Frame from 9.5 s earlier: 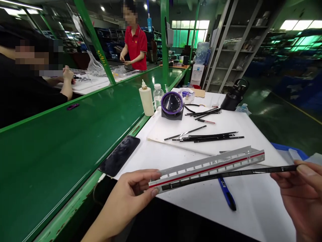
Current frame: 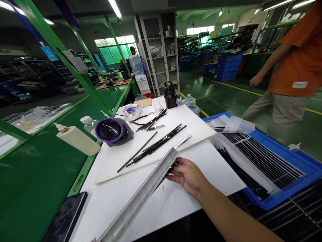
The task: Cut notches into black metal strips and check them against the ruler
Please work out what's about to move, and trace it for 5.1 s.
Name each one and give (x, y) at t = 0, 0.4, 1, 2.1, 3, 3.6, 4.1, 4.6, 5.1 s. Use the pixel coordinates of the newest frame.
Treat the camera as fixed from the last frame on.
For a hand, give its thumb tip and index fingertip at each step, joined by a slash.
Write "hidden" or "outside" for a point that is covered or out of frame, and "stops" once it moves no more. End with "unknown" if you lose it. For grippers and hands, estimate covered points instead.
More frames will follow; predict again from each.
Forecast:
grey slotted metal ruler with red stripe: (137, 200) (129, 179) (121, 156) stops
thin black metal strip: (166, 175) (147, 204) (148, 212) outside outside outside stops
blue utility knife: hidden (187, 189) hidden (178, 176) (161, 228) (155, 236) stops
right hand: (173, 168)/(171, 162) (177, 163)/(176, 157) (166, 174)/(163, 168) (180, 180)/(180, 168) (171, 239)/(158, 219) outside/(154, 230) outside/(154, 228) stops

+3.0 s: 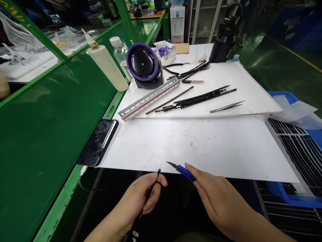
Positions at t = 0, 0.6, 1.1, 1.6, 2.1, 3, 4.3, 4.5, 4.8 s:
thin black metal strip: (142, 212) (143, 222) (143, 222) (144, 223) stops
blue utility knife: (185, 173) (174, 174) stops
left hand: (156, 172)/(162, 187) (163, 171)/(161, 189) (165, 169)/(160, 187) stops
right hand: (196, 185)/(183, 165) (195, 192)/(175, 170) (196, 191)/(176, 169) (196, 191)/(177, 169) (195, 190)/(176, 169) (197, 194)/(177, 170) stops

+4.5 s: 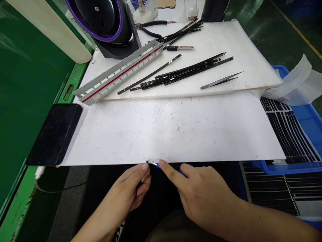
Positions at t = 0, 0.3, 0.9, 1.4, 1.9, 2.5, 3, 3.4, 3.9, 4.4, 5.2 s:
thin black metal strip: (121, 229) (121, 228) (121, 229) (123, 221) (122, 222) (125, 213) (140, 194) (149, 188) (149, 184) stops
blue utility knife: (160, 166) (160, 165) (168, 170) (161, 167) (168, 170) (212, 124) (182, 159) (171, 163) (168, 164) stops
left hand: (147, 163)/(142, 186) (148, 162)/(143, 186) (147, 163)/(142, 186) (146, 163)/(141, 182) (146, 164)/(140, 184) (134, 179)/(124, 209) (150, 160)/(157, 179) (159, 160)/(158, 181) (159, 162)/(154, 181) stops
right hand: (183, 184)/(160, 162) (184, 183)/(161, 161) (186, 187)/(160, 162) (184, 187)/(162, 163) (185, 187)/(161, 162) (223, 133)/(209, 114) (205, 177)/(184, 150) (195, 186)/(173, 157) (193, 187)/(171, 158) (192, 187)/(171, 158) (188, 193)/(170, 160)

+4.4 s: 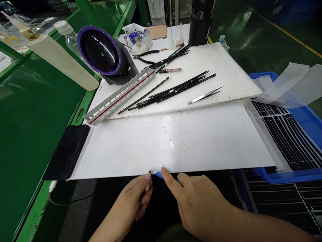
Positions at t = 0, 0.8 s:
right hand: (183, 197)/(163, 169) (180, 203)/(162, 171)

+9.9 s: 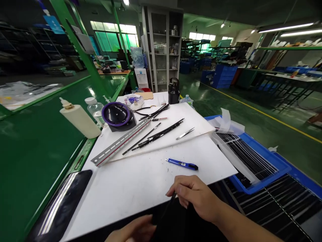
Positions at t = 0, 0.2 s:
right hand: (175, 185)/(168, 196) (164, 191)/(155, 199)

